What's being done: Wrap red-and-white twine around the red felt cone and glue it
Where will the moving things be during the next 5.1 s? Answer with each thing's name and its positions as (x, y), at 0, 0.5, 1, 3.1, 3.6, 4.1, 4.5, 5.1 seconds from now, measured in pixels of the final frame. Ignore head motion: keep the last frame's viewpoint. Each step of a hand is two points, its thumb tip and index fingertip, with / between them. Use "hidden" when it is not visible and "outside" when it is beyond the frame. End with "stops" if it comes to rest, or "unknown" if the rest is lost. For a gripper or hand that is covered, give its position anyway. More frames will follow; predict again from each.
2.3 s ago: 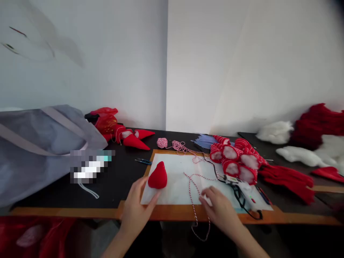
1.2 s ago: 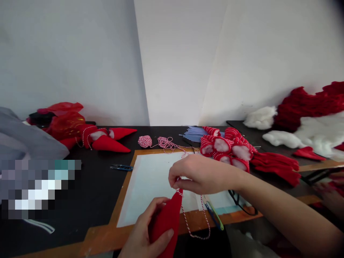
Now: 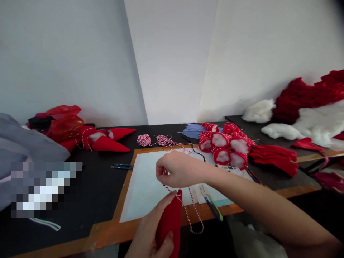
red felt cone: (170, 222) (170, 222) (170, 223) (162, 208) (176, 199) (181, 202) (178, 203) (178, 205)
red-and-white twine: (171, 190) (169, 192) (169, 192) (156, 208) (166, 197) (172, 187) (175, 190) (177, 192)
left hand: (169, 230)/(172, 197) (166, 230)/(168, 202) (168, 232)/(174, 200) (158, 207)/(136, 186) (163, 201)/(162, 191) (167, 192)/(168, 204) (169, 192)/(171, 205) (171, 193)/(176, 204)

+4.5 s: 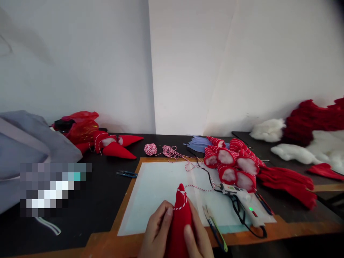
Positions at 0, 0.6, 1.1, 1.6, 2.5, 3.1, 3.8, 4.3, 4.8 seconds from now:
red felt cone: (181, 222) (181, 224) (184, 227) (187, 229) (187, 229) (185, 234) (187, 230) (186, 229) (190, 230)
red-and-white twine: (178, 207) (180, 209) (182, 215) (184, 217) (184, 222) (182, 226) (183, 220) (182, 216) (185, 224)
left hand: (173, 208)/(173, 223) (174, 210)/(178, 223) (176, 214)/(178, 229) (176, 215)/(179, 230) (176, 209)/(176, 207) (182, 206)/(182, 199) (175, 228)/(177, 240) (179, 222)/(180, 233) (180, 223)/(179, 235)
right hand: (185, 226)/(188, 204) (191, 220)/(186, 205) (192, 222)/(187, 212) (197, 232)/(188, 210) (186, 238)/(192, 211) (181, 244)/(188, 215) (184, 232)/(190, 209) (191, 233)/(187, 218) (200, 238)/(194, 220)

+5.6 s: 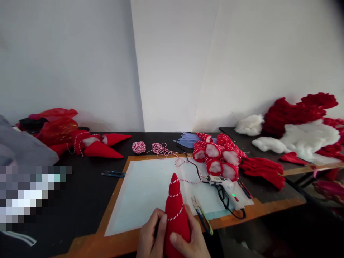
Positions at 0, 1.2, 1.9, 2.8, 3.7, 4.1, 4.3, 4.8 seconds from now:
red felt cone: (176, 216) (176, 220) (175, 217) (175, 209) (190, 220) (211, 192) (212, 180) (197, 176)
red-and-white twine: (174, 216) (173, 215) (175, 223) (177, 218) (189, 231) (193, 201) (193, 194) (190, 200)
left hand: (166, 215)/(167, 230) (162, 219)/(163, 236) (168, 223)/(169, 234) (168, 223)/(171, 232) (179, 227)/(178, 241) (191, 210)/(193, 220) (196, 217)/(203, 208) (196, 218)/(202, 211)
right hand: (178, 231)/(180, 205) (189, 224)/(182, 208) (191, 214)/(183, 205) (183, 221)/(184, 202) (202, 219)/(191, 200) (225, 187)/(210, 179) (226, 172)/(216, 160) (198, 171)/(207, 159)

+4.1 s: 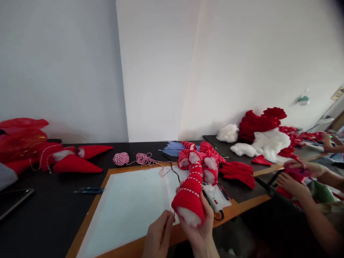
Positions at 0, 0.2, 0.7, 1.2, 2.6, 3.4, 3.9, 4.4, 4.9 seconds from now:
red felt cone: (190, 196) (190, 185) (178, 184) (165, 196) (155, 206) stops
red-and-white twine: (175, 209) (175, 203) (172, 209) (166, 217) (160, 214) (158, 214) (159, 214) (154, 205) (154, 205)
white hot glue gun: (211, 195) (211, 195) (211, 195) (211, 195) hidden hidden hidden (182, 215) (180, 212)
left hand: (173, 218)/(174, 229) (179, 225)/(185, 216) (177, 225)/(183, 217) (155, 229)/(167, 222) (152, 224)/(160, 217) (154, 224)/(158, 217) (152, 224)/(158, 219) (154, 227)/(160, 222) (156, 225)/(160, 221)
right hand: (201, 191)/(189, 184) (201, 176)/(194, 167) (179, 179)/(188, 166) (161, 192)/(165, 175) unknown

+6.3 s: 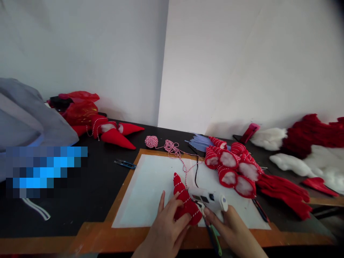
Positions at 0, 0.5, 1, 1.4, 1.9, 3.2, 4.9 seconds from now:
red-and-white twine: (184, 201) (186, 201) (185, 202) (185, 200) (186, 210) (180, 215) (149, 207)
white hot glue gun: (210, 200) (203, 190) (203, 190) (231, 190) (241, 203) (241, 203) hidden
green-handled thread snips: (214, 237) (214, 237) (214, 237) (214, 237) (214, 237) (191, 236) (226, 241)
left hand: (186, 222)/(192, 219) (186, 222)/(192, 220) (186, 222)/(191, 221) (179, 221)/(189, 218) (180, 218)/(180, 208) (174, 232)/(181, 232) (192, 204)/(195, 208)
right hand: (205, 209)/(207, 216) (198, 197)/(198, 202) (197, 198)/(197, 203) (225, 190)/(229, 202) (213, 231)/(214, 217) (190, 224)/(189, 241) unknown

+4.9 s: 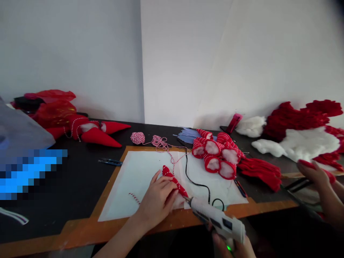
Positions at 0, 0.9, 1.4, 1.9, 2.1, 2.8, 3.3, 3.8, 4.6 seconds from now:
left hand: (175, 190)/(178, 193) (174, 191)/(178, 193) (173, 194)/(175, 191) (175, 184)/(179, 187) (183, 186)/(187, 190) (172, 192)/(178, 190) (169, 198)/(176, 194) (171, 201)/(176, 195) (163, 203)/(167, 198)

